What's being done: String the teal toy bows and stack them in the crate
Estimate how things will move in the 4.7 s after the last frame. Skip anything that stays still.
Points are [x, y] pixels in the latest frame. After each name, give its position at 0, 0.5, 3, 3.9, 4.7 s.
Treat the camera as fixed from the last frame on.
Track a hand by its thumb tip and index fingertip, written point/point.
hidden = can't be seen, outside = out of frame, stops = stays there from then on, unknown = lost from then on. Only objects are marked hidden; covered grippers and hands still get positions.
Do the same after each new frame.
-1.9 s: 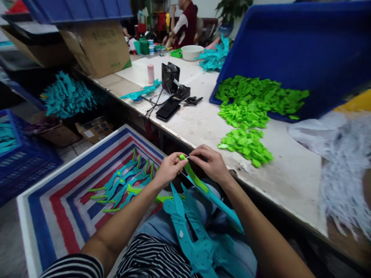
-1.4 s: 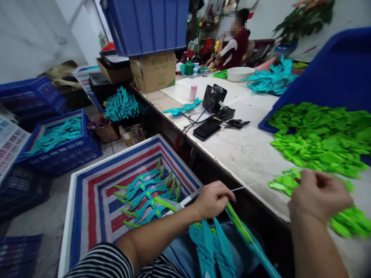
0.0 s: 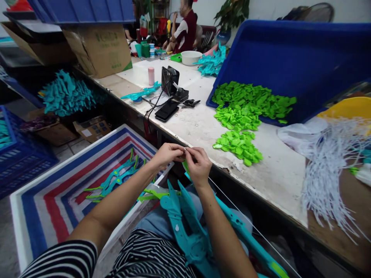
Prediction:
teal toy bow with green tips: [238, 224] [240, 232] hidden [138, 183] hidden
teal toy bow with green tips: [197, 224] [197, 224] [197, 224] [187, 192] [248, 229]
teal toy bow with green tips: [196, 251] [196, 251] [196, 251] [194, 238] [191, 238]
white bowstring: [249, 222] [268, 253] hidden hidden hidden

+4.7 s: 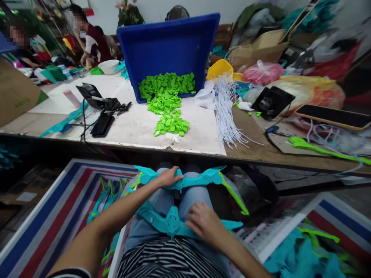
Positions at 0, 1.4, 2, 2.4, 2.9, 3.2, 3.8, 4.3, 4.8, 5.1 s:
teal toy bow with green tips: [172, 222] [172, 222] [172, 222] [172, 222] [172, 222] [172, 222] [172, 222] [160, 230] [160, 225] [160, 225]
small green plastic cap: hidden hidden hidden hidden [185, 129] [194, 132] [198, 143] [195, 143] [189, 165] [182, 187]
left hand: [181, 177]/[178, 169] [183, 167]/[177, 176] [182, 173]/[175, 177] [181, 175]/[176, 176] [180, 187]/[182, 173] [173, 188]/[182, 175] [173, 191]/[179, 178] [161, 215]/[162, 207] [180, 183]/[178, 181] [185, 178]/[181, 182]
right hand: [187, 215]/[186, 213] [181, 185]/[179, 181] [177, 184]/[179, 172] [176, 184]/[177, 171] [187, 133]/[184, 129] [197, 136]/[197, 136] [196, 146]/[198, 142] [195, 145]/[195, 143] [190, 169]/[187, 164] [183, 192]/[179, 187]

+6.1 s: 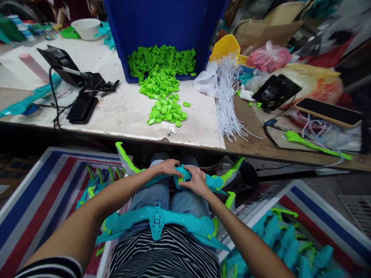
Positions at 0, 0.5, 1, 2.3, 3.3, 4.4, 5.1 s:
teal toy bow with green tips: [181, 175] [181, 176] [181, 176] [181, 176] [176, 181] stops
teal toy bow with green tips: [157, 221] [157, 221] [158, 227] [173, 213] [172, 218] [172, 218] [169, 216]
small green plastic cap: hidden [183, 115] [201, 148] [172, 218] hidden hidden hidden
small green plastic cap: hidden hidden hidden hidden hidden [186, 163] [169, 216]
left hand: [182, 178]/[179, 171] [172, 200]/[171, 190] [161, 229]/[161, 208] [176, 214]/[176, 200] [172, 140]/[174, 137] [192, 165]/[182, 168] [170, 204]/[172, 205]
right hand: [179, 184]/[182, 169] [185, 117]/[183, 115] [200, 150]/[201, 144] [171, 219]/[175, 198] [187, 184]/[183, 175] [188, 172]/[184, 160] [170, 221]/[167, 214]

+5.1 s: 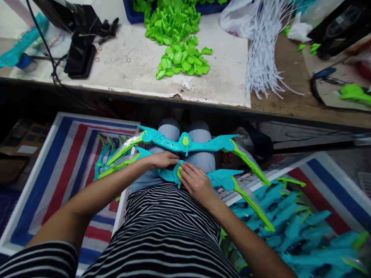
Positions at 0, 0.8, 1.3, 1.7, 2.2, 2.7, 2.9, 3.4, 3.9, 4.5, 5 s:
teal toy bow with green tips: [185, 143] [185, 143] [186, 142] [182, 142] [182, 140] [178, 140] stops
teal toy bow with green tips: [180, 173] [180, 173] [182, 169] [182, 169] [182, 169] [182, 169] [178, 170] [176, 169] stops
small green plastic cap: [185, 141] [185, 141] [187, 142] [182, 141] [182, 140] [179, 138] stops
small green plastic cap: [180, 172] [180, 174] [181, 168] [181, 168] [181, 168] [181, 168] [178, 169] [176, 169] stops
white bowstring: hidden hidden hidden hidden [288, 140] [266, 157] [263, 156] [261, 158] [256, 156] [253, 162] [216, 195]
white bowstring: hidden hidden hidden hidden [289, 135] [267, 143] [265, 142] [263, 142] [260, 138] [256, 140] [253, 139]
left hand: [181, 163]/[182, 165] [184, 168]/[184, 164] [187, 150]/[188, 138] [182, 149]/[183, 137] [192, 147]/[190, 138] [240, 201]/[241, 204] [249, 201]/[252, 204] [250, 203]/[256, 207] [249, 204]/[259, 208] [265, 211]/[260, 211] [187, 185]/[174, 189]
right hand: [181, 177]/[177, 172] [186, 168]/[184, 160] [252, 83]/[262, 78] [270, 89]/[275, 88] [300, 189]/[289, 188] [274, 211]/[268, 208] [270, 210]/[264, 207] [268, 209]/[262, 205] [266, 210]/[262, 205] [267, 211]/[263, 206] [268, 207]/[264, 203]

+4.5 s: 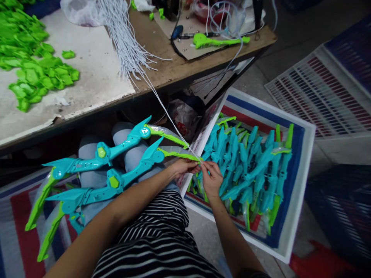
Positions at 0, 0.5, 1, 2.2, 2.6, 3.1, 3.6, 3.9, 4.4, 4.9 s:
teal toy bow with green tips: [102, 154] [102, 154] [102, 154] [103, 153] [105, 152] [110, 147] [123, 139] [119, 137] [118, 138] [108, 145]
small green plastic cap: [101, 152] [101, 152] [101, 152] [102, 152] [104, 151] [110, 145] hidden hidden hidden hidden
white bowstring: [177, 131] [158, 180] [159, 185] hidden hidden hidden hidden hidden hidden hidden
white bowstring: [167, 114] [167, 113] [163, 117] [159, 113] [163, 147] [82, 167] [77, 196] [47, 193] [53, 182] [41, 187]
left hand: [202, 163]/[200, 166] [122, 193]/[115, 204] [60, 235]/[59, 235] [187, 151]/[186, 153] [138, 146]/[137, 151] outside [42, 194]/[68, 183] outside/[1, 202] outside outside
right hand: [202, 164]/[199, 160] [201, 160]/[201, 157] [202, 163]/[203, 161] [183, 147]/[182, 146] [182, 147]/[188, 132] [171, 134]/[172, 120] [92, 156]/[81, 152] [94, 152]/[90, 149] [93, 151]/[92, 148] [97, 153]/[94, 148]

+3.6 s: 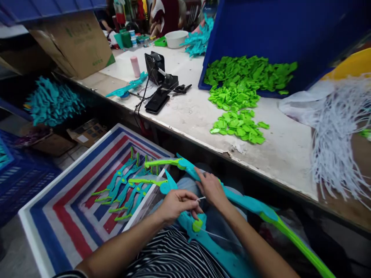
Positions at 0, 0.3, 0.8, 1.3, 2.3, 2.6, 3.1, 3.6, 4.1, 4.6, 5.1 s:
teal toy bow with green tips: [223, 192] [229, 192] [228, 192] [225, 195] [232, 203] [228, 200] stops
white bowstring: [217, 236] [216, 216] [214, 205] [213, 204] [172, 152] [161, 160] [243, 240] [252, 252] outside hidden hidden
left hand: [202, 203]/[199, 201] [171, 166]/[170, 170] [171, 152]/[171, 155] [174, 152]/[170, 148] [166, 165]/[171, 166] [166, 162]/[164, 164] [164, 157]/[162, 158] [165, 157]/[165, 156] [169, 164]/[166, 164] [169, 174]/[170, 179] [165, 185]/[166, 185]
right hand: [198, 179]/[193, 168] [210, 185]/[204, 177] [211, 186]/[206, 178] [211, 189]/[206, 179] [179, 151]/[179, 155] [167, 171]/[166, 173] [164, 156]/[160, 158] [166, 156]/[162, 156] [167, 160]/[165, 164] [168, 172]/[166, 175] [197, 185]/[194, 184]

